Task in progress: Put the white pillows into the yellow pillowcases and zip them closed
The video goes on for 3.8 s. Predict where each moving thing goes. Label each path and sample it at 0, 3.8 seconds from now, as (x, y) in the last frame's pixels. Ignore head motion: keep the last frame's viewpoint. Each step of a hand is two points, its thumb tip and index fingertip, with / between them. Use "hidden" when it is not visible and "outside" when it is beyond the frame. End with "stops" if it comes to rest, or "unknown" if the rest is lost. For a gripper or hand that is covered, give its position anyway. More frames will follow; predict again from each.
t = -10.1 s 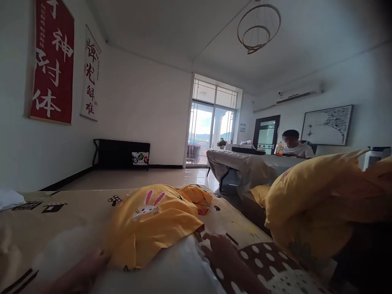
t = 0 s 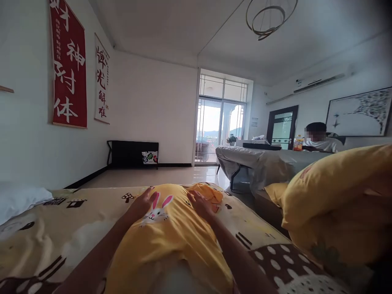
yellow pillowcase with rabbit and carrot print: (168, 233) (166, 206)
white pillow: (171, 278) (171, 234)
left hand: (155, 195)/(154, 189) (124, 206)/(123, 198)
right hand: (189, 194)/(189, 193) (208, 209)/(206, 208)

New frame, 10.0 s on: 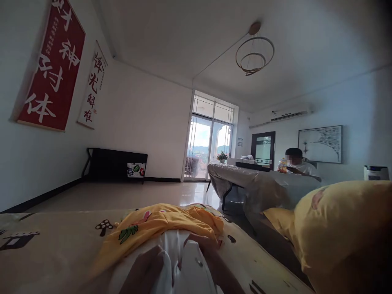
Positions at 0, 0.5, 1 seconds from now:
white pillow: (171, 263) (173, 267) (167, 271)
right hand: (183, 251)/(181, 258) (185, 260)/(185, 265) (181, 260)/(182, 278)

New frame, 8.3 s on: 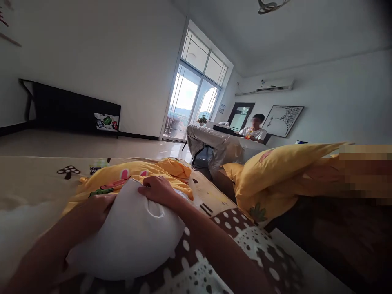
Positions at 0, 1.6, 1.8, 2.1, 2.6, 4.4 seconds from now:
yellow pillowcase with rabbit and carrot print: (126, 180) (131, 190) (133, 189) (137, 189) (137, 190) (142, 184)
white pillow: (135, 233) (137, 251) (143, 251) (151, 238) (143, 237) (166, 222)
left hand: (118, 206)/(120, 212) (133, 202)/(132, 209) (142, 207)/(140, 215) (148, 216)/(147, 211) (137, 210)/(137, 201) (143, 205)/(148, 201)
right hand: (141, 191)/(147, 194) (144, 212)/(144, 215) (150, 208)/(150, 212) (163, 203)/(162, 211) (150, 208)/(147, 216) (156, 203)/(151, 205)

